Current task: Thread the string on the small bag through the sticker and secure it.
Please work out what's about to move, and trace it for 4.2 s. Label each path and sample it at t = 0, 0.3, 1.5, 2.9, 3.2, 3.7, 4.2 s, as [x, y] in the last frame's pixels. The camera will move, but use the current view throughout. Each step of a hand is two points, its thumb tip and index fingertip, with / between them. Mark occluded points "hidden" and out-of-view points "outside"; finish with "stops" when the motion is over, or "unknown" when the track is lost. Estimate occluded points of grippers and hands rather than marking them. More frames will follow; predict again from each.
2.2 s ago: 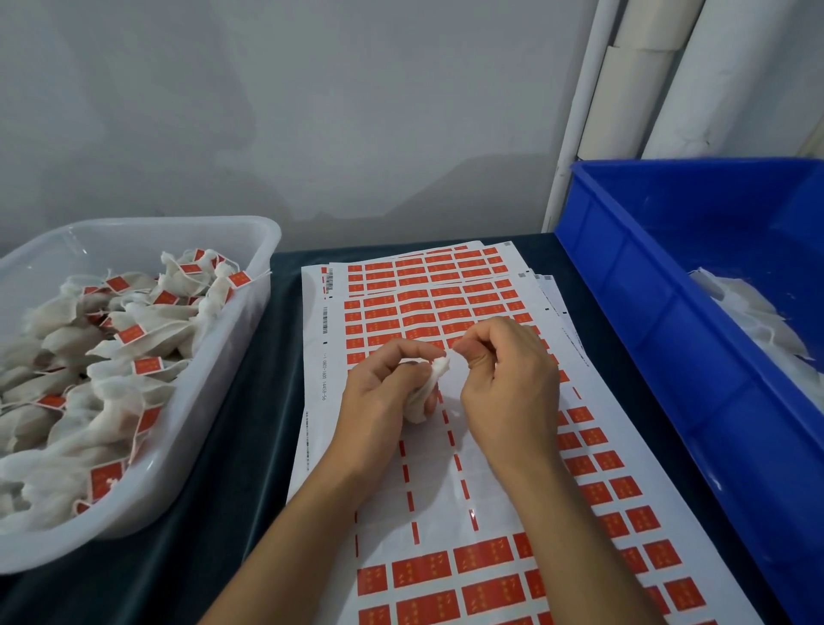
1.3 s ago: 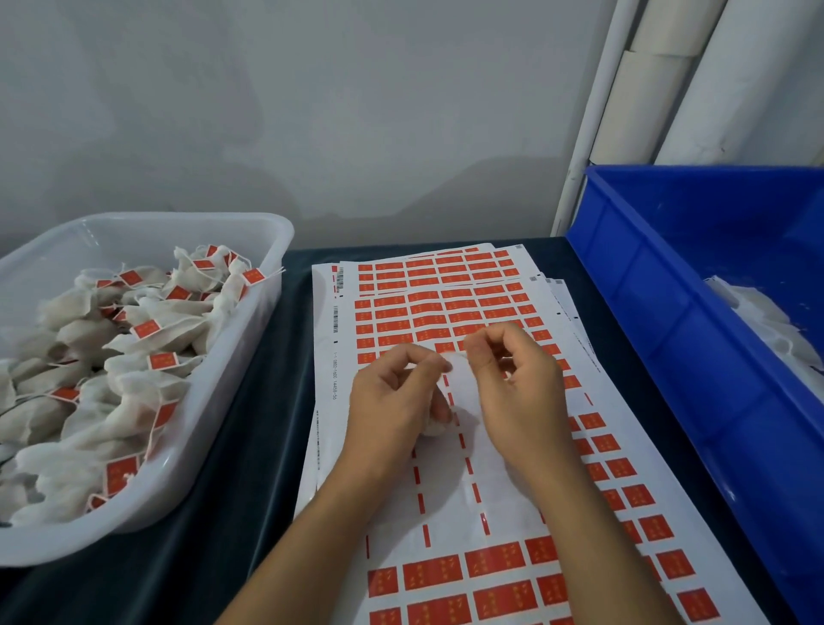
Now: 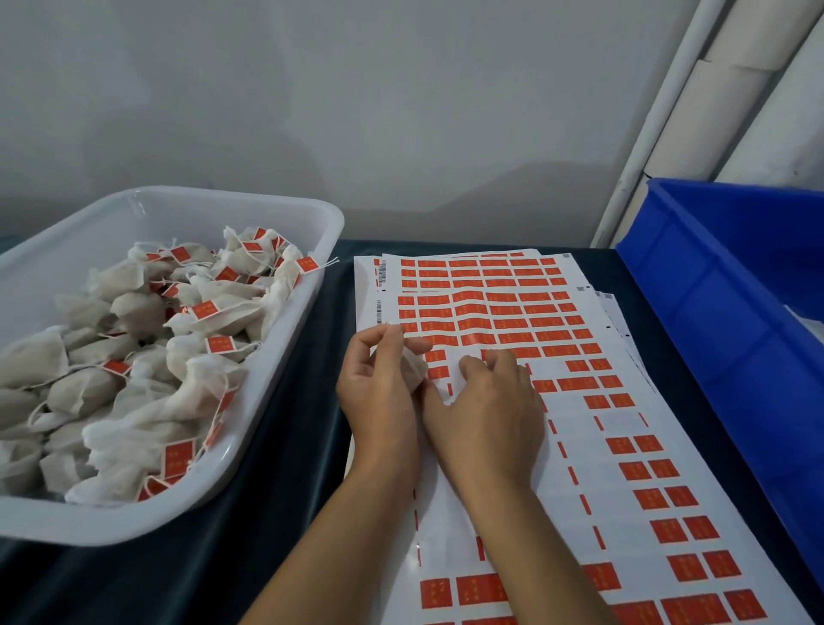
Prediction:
small white bag with string: [412, 370] [415, 372] [417, 373] [404, 369] [401, 369] [390, 372] [389, 369]
left hand: [391, 328]/[401, 328] [394, 328]/[403, 328] [398, 329]/[408, 329] [381, 329]/[389, 331] [377, 329]/[385, 331] [356, 332]/[365, 334] [364, 333]/[370, 334]
right hand: [422, 373]/[464, 358] [431, 373]/[458, 359] [437, 367]/[454, 355] [421, 372]/[434, 357] [420, 374]/[433, 355] [417, 386]/[426, 364] [413, 379]/[411, 354]

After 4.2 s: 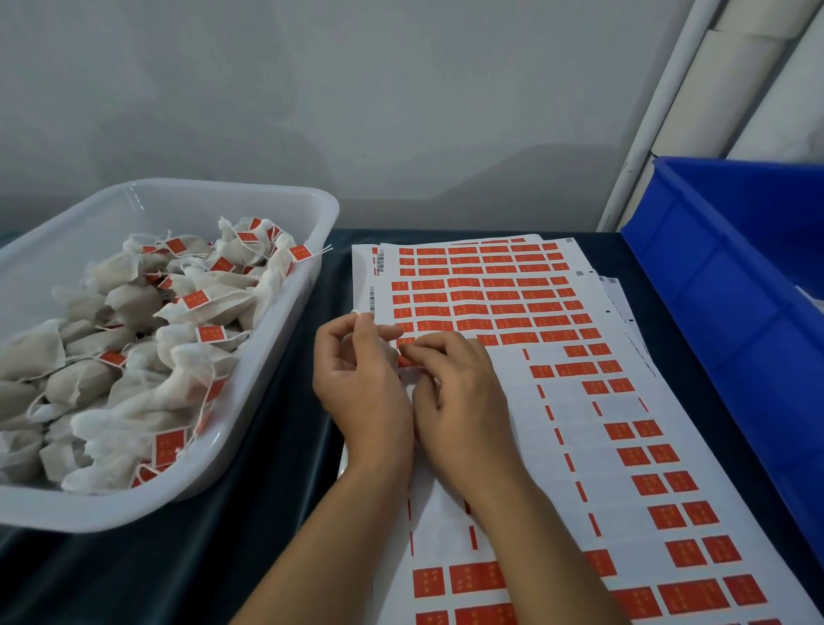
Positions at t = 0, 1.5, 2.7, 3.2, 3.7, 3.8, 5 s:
small white bag with string: [384, 357] [451, 383] [460, 402] stops
red sticker tag: hidden [484, 379] [490, 386] [497, 384] [496, 386] [498, 385] [466, 322]
left hand: [357, 321]/[364, 321] [469, 330]/[477, 333] [469, 340]/[480, 346] [466, 335]/[478, 342] [470, 336]/[480, 345] [468, 334]/[478, 342] [455, 323]/[468, 318]
right hand: [409, 367]/[407, 342] [468, 322]/[453, 320] [469, 326]/[451, 323] [477, 323]/[464, 317] [480, 317]/[463, 318] [482, 315]/[465, 318] [470, 319]/[488, 300]

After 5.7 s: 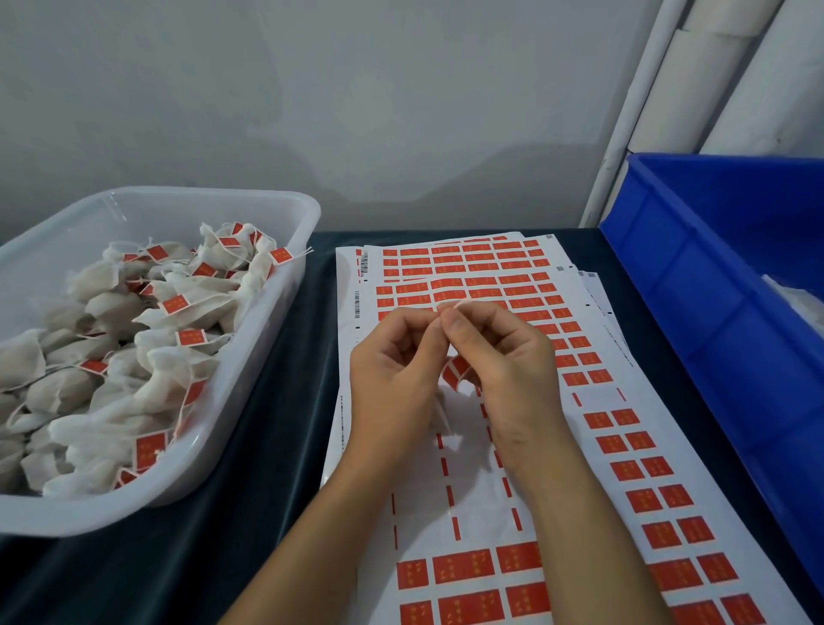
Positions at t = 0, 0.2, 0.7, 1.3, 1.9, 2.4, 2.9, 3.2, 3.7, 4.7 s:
small white bag with string: [439, 402] [445, 403] [443, 398] [448, 400] [447, 397] [448, 403] [449, 408] [447, 406] [452, 404] [432, 372]
red sticker tag: [456, 370] [475, 359] [449, 317] [456, 307] [450, 317] [461, 331] [468, 332] [448, 321] [464, 315] [464, 321]
left hand: [442, 317]/[456, 322] [456, 321]/[467, 322] [446, 311]/[457, 308] [449, 317]/[463, 313] [444, 318]/[457, 321] [458, 326]/[466, 340] [466, 329]/[472, 343] [458, 325]/[464, 338] [457, 342]/[461, 316] [459, 324]/[453, 311]
right hand: [451, 313]/[443, 306] [470, 301]/[459, 302] [459, 310]/[476, 274] [467, 304]/[483, 280] [479, 296]/[464, 299] [474, 307]/[461, 313] [477, 306]/[462, 312] [460, 317]/[445, 321] [475, 306]/[467, 315] [475, 306]/[472, 307]

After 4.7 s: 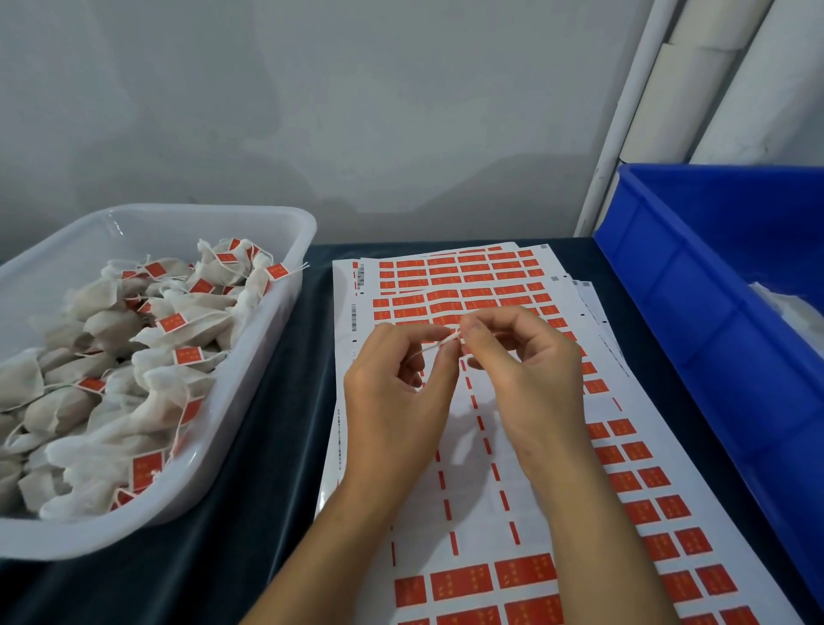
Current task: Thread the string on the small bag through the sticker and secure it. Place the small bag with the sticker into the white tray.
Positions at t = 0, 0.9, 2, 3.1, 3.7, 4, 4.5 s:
small white bag with string: [427, 387] [424, 417] [428, 419] [298, 330] [192, 314] hidden hidden
red sticker tag: [458, 335] [464, 356] [452, 355] hidden hidden hidden hidden
left hand: [454, 338]/[448, 325] [454, 347]/[458, 354] [447, 349]/[453, 364] [303, 331]/[313, 294] [170, 321]/[190, 281] [260, 296]/[276, 285] [504, 415]/[501, 384]
right hand: [469, 320]/[467, 321] [470, 326]/[465, 325] [457, 345]/[450, 349] [298, 301]/[283, 302] [203, 309]/[183, 267] [295, 275]/[279, 263] [500, 400]/[491, 383]

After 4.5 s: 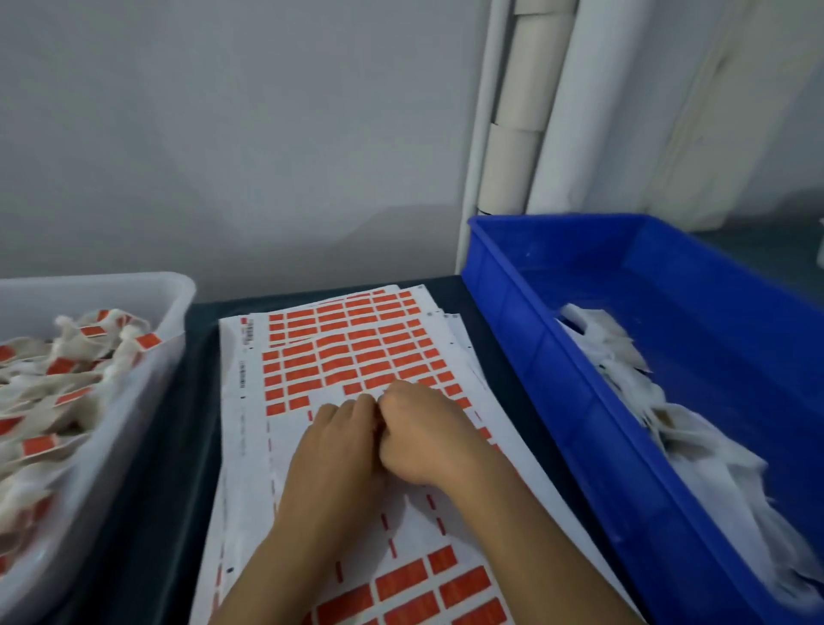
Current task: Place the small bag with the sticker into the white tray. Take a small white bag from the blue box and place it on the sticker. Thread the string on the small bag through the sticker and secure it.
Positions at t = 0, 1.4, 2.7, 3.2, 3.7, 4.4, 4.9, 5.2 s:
small white bag with string: [595, 329] [512, 247] [313, 423] [315, 423] [326, 425] [324, 445] [318, 446] [327, 444]
left hand: [386, 444]/[381, 417] [422, 417]/[411, 376] [317, 394]/[320, 378] [349, 401]/[351, 409] [356, 413]/[359, 425] [336, 403]/[354, 427] [323, 400]/[355, 429] [340, 407]/[358, 448]
right hand: [375, 432]/[369, 418] [523, 237]/[523, 245] [354, 392]/[352, 383] [375, 377]/[379, 367] [408, 360]/[417, 355] [339, 393]/[337, 387] [354, 392]/[352, 394] [369, 388]/[367, 392]

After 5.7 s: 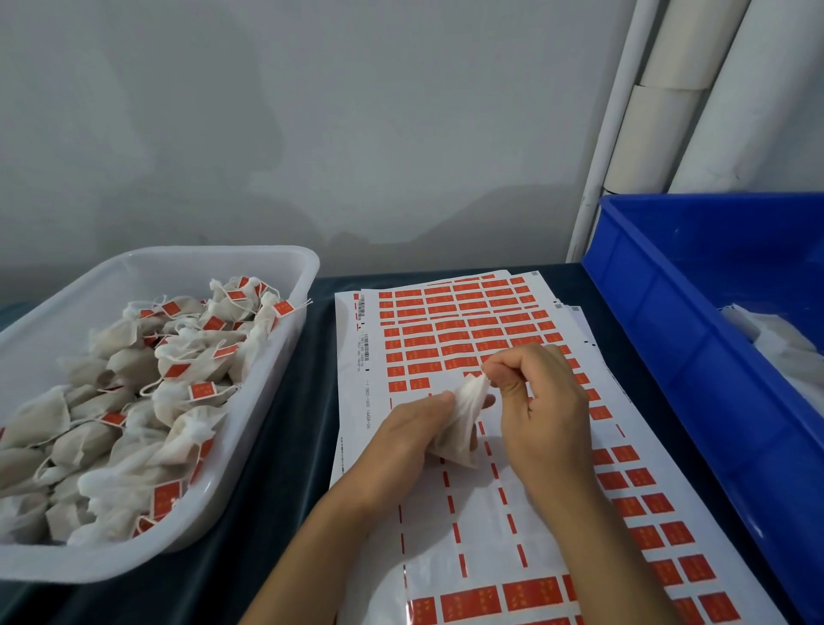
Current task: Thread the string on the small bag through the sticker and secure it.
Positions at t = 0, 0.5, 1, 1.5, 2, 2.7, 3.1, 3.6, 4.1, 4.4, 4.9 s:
small white bag with string: [461, 421] [437, 398] [437, 403] [440, 417] [443, 418] [433, 402] [427, 397] [431, 402] [427, 398] [426, 400] [430, 405]
left hand: [457, 390]/[487, 396] [436, 381]/[459, 384] [458, 388]/[468, 412] [457, 405]/[465, 421] [460, 413]/[461, 416] [443, 388]/[451, 393] [436, 383]/[445, 385] [454, 384]/[464, 412] [440, 387]/[460, 407] [437, 389]/[458, 409] [451, 389]/[463, 411]
right hand: [493, 368]/[490, 367] [471, 381]/[470, 373] [454, 384]/[454, 377] [452, 390]/[453, 394] [459, 390]/[455, 389] [454, 396]/[452, 399] [446, 394]/[443, 383] [454, 385]/[455, 376] [448, 401]/[448, 386] [444, 407]/[448, 388] [450, 402]/[459, 401]

